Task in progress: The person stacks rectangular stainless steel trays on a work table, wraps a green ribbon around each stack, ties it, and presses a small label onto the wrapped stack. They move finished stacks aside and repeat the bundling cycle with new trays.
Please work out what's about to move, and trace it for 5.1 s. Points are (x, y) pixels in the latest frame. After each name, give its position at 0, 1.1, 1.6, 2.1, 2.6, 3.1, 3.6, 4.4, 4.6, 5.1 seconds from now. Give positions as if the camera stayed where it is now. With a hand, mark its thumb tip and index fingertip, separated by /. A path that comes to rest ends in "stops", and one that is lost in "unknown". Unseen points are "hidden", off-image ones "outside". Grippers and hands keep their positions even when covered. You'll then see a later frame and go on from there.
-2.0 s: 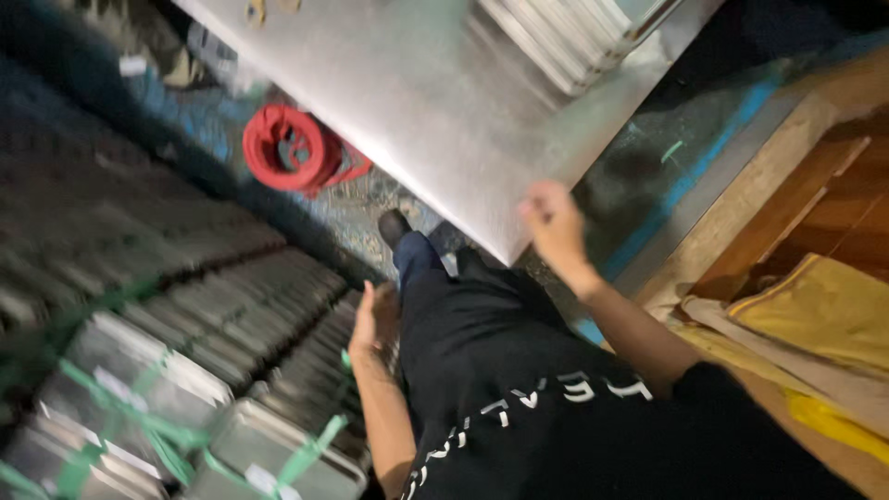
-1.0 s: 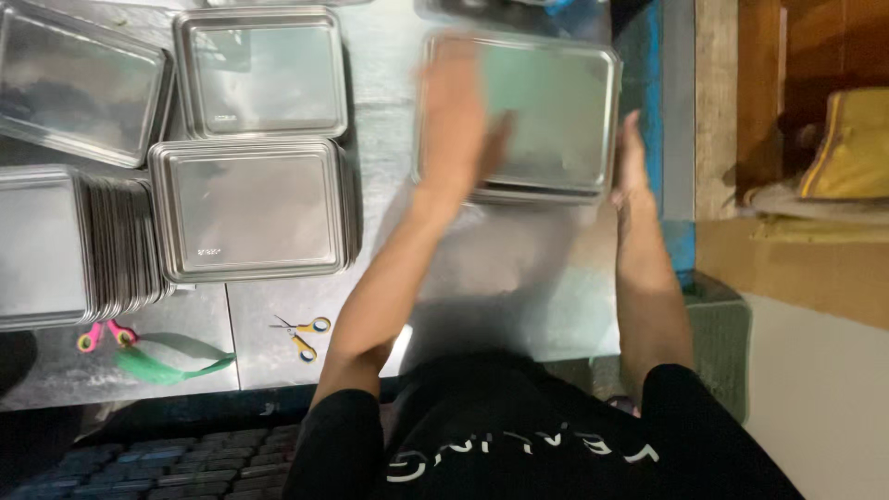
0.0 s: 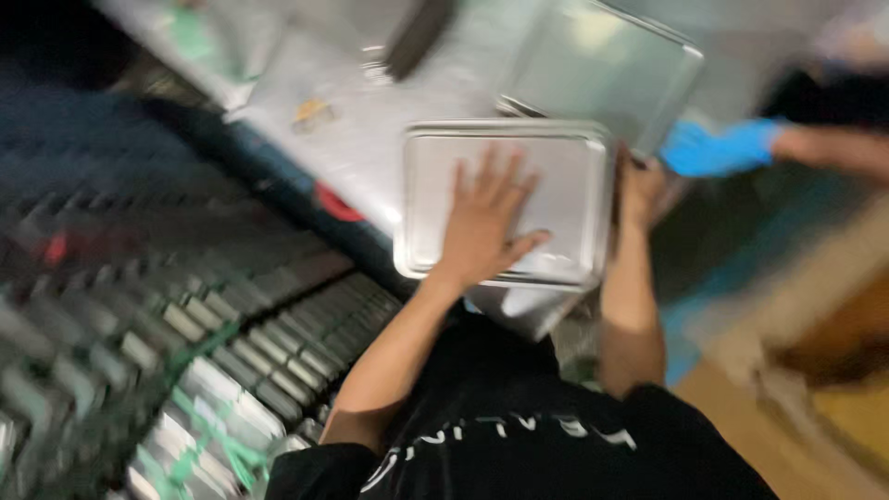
stack of steel trays: (503, 204) (487, 218) stops
short stack of steel trays: (604, 76) (579, 103) (557, 195) hidden hidden hidden hidden hidden hidden hidden
small white label: hidden hidden hidden hidden (238, 89) (397, 349) (489, 413) (503, 404) (502, 413) (513, 425)
left hand: (547, 234)/(535, 171) (417, 176)/(395, 160) (399, 172)/(392, 162) outside (246, 89)/(251, 86) (398, 350)/(395, 331) (502, 397)/(497, 385) (511, 397)/(506, 384) (515, 401)/(510, 389) (515, 419)/(510, 408)
right hand: (623, 146)/(661, 132) (677, 147)/(678, 69) (626, 246)/(641, 199) (675, 336)/(705, 318) (382, 302)/(391, 298) (404, 357)/(404, 348) (506, 392)/(505, 386) (520, 379)/(518, 376) (525, 396)/(518, 390) (522, 409)/(523, 404)

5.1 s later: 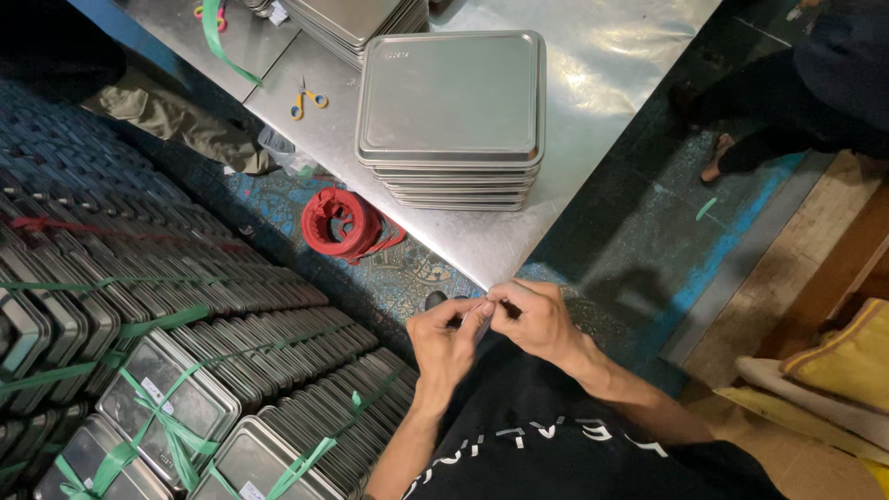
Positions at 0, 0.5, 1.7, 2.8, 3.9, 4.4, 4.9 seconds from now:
small white label: (485, 317) (475, 313) (270, 353) (185, 211) (477, 92) (474, 90) (487, 89)
left hand: (486, 304)/(481, 298) (472, 308)/(466, 307) (261, 349)/(251, 346) (197, 219)/(198, 225) (446, 74)/(441, 74) (444, 88)/(422, 65) (495, 126)/(497, 94)
right hand: (493, 302)/(494, 294) (477, 305)/(480, 302) (263, 338)/(261, 335) (208, 189)/(206, 208) (499, 84)/(520, 71) (499, 89)/(516, 64) (483, 127)/(492, 107)

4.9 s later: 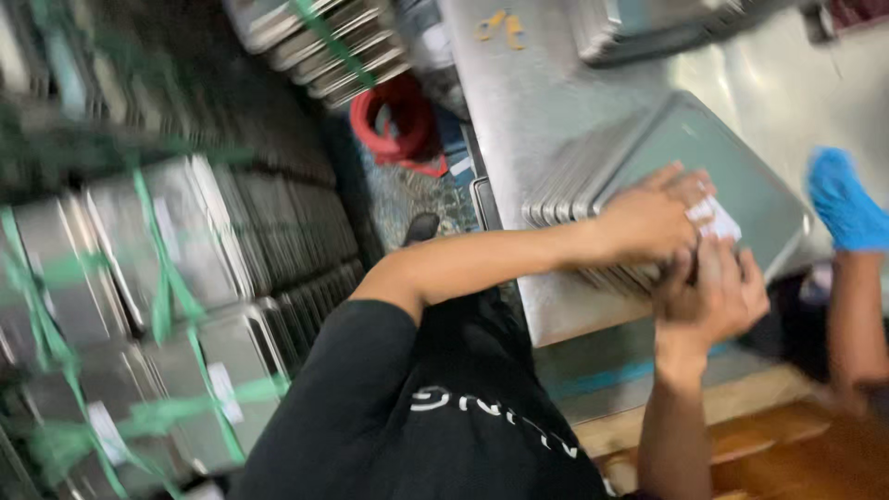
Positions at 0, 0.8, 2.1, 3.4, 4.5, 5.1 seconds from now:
small white label: (714, 219) (697, 196) (729, 219) (693, 190) (694, 213) (694, 213)
left hand: (687, 252)/(710, 224) (694, 198)/(676, 189) (659, 186)/(665, 169) (680, 175)/(663, 164) (459, 173)/(452, 163) outside
right hand: (683, 252)/(705, 240) (661, 239)/(696, 218) (646, 272)/(699, 240) (667, 234)/(721, 179) (449, 264)/(446, 263) (429, 222)/(416, 234)

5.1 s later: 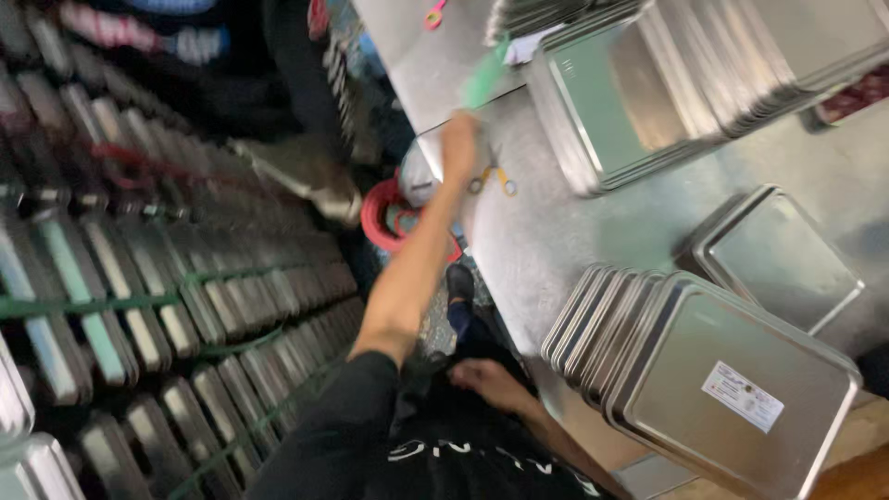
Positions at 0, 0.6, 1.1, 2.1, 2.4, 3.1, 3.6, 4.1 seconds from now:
green ribbon: (485, 76) (430, 357) (547, 380) (438, 150) (421, 194) (388, 80) (402, 149) (473, 302)
yellow-handled scissors: (493, 178) (493, 178) (493, 180) (492, 185) (505, 226) (726, 98) (495, 196) (491, 163)
left hand: (491, 130)/(489, 117) (430, 489)/(444, 491) (439, 493)/outside (445, 177)/(426, 152) (472, 108)/(467, 100) (124, 78)/(147, 97) (362, 119)/(379, 99) (325, 73)/(327, 118)
right hand: (456, 363)/(444, 371) (439, 185)/(423, 178) unknown

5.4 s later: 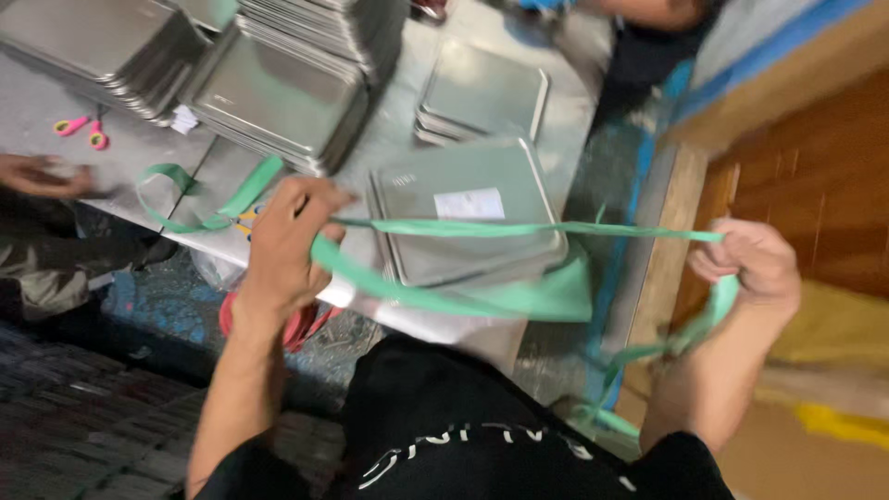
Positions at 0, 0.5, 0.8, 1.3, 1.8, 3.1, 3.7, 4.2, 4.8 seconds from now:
stack of steel trays: (469, 215) (469, 215) (469, 215) (469, 215) (469, 215) (469, 215) (469, 215) (454, 243) (412, 251)
small white label: (469, 204) (469, 204) (469, 204) (469, 204) (469, 204) (469, 204) (469, 204) (470, 228) (425, 237)
green ribbon: (514, 231) (372, 189) (348, 208) (306, 230) (584, 164) (485, 235) (471, 223) (441, 267) (382, 262)
left hand: (345, 235)/(350, 221) (367, 227)/(358, 233) (371, 234)/(369, 226) (311, 232)/(310, 233) (508, 145)/(515, 121) (521, 227)/(519, 235) (473, 202)/(487, 201) (435, 225)/(447, 165) (402, 249)/(413, 173)
right hand: (694, 225)/(687, 225) (506, 190)/(505, 193) (501, 227)/(500, 230) (499, 245)/(499, 248) (638, 204)/(618, 166) (504, 293)/(512, 276) (432, 324)/(447, 345) (569, 437)/(551, 418) (498, 281)/(481, 285)

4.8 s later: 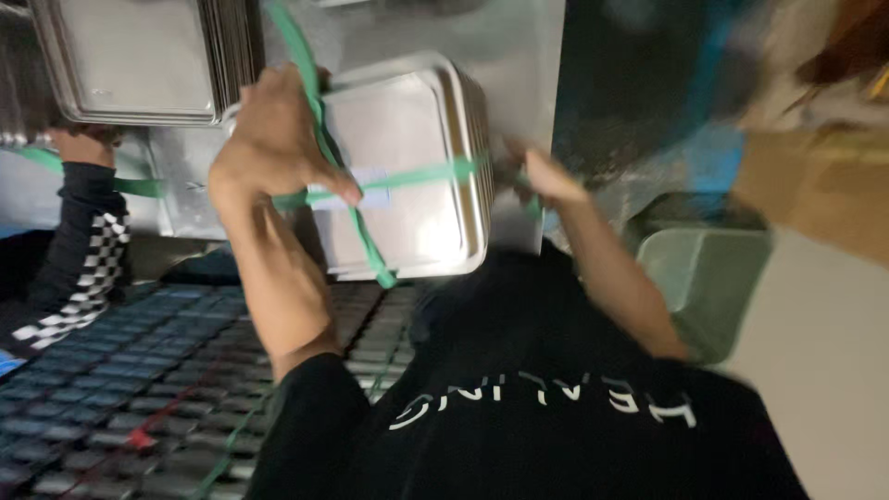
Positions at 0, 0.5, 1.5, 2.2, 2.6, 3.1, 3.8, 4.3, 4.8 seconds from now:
stack of steel trays: (375, 174) (372, 215) (371, 85) stops
small white label: (347, 190) (282, 222) hidden (286, 129) stops
green ribbon: (354, 194) (355, 217) (377, 125) (309, 158) (275, 138) (293, 207) (289, 146) (333, 148) (362, 141)
left hand: (346, 197)/(312, 86) (302, 229)/(315, 124) (346, 88)/(336, 81) (301, 152)/(314, 137) (295, 112)/(294, 98) (290, 188)/(268, 191) (212, 38)/(208, 28) (380, 195)/(373, 188) (361, 134)/(365, 124)
right hand: (513, 139)/(500, 143) (456, 78)/(454, 92) (416, 146)/(421, 164) (257, 230)/(282, 241) (279, 106)/(291, 110) (317, 190)/(323, 199) (298, 208)/(341, 214) (355, 187)/(395, 191) (391, 133)/(418, 157)

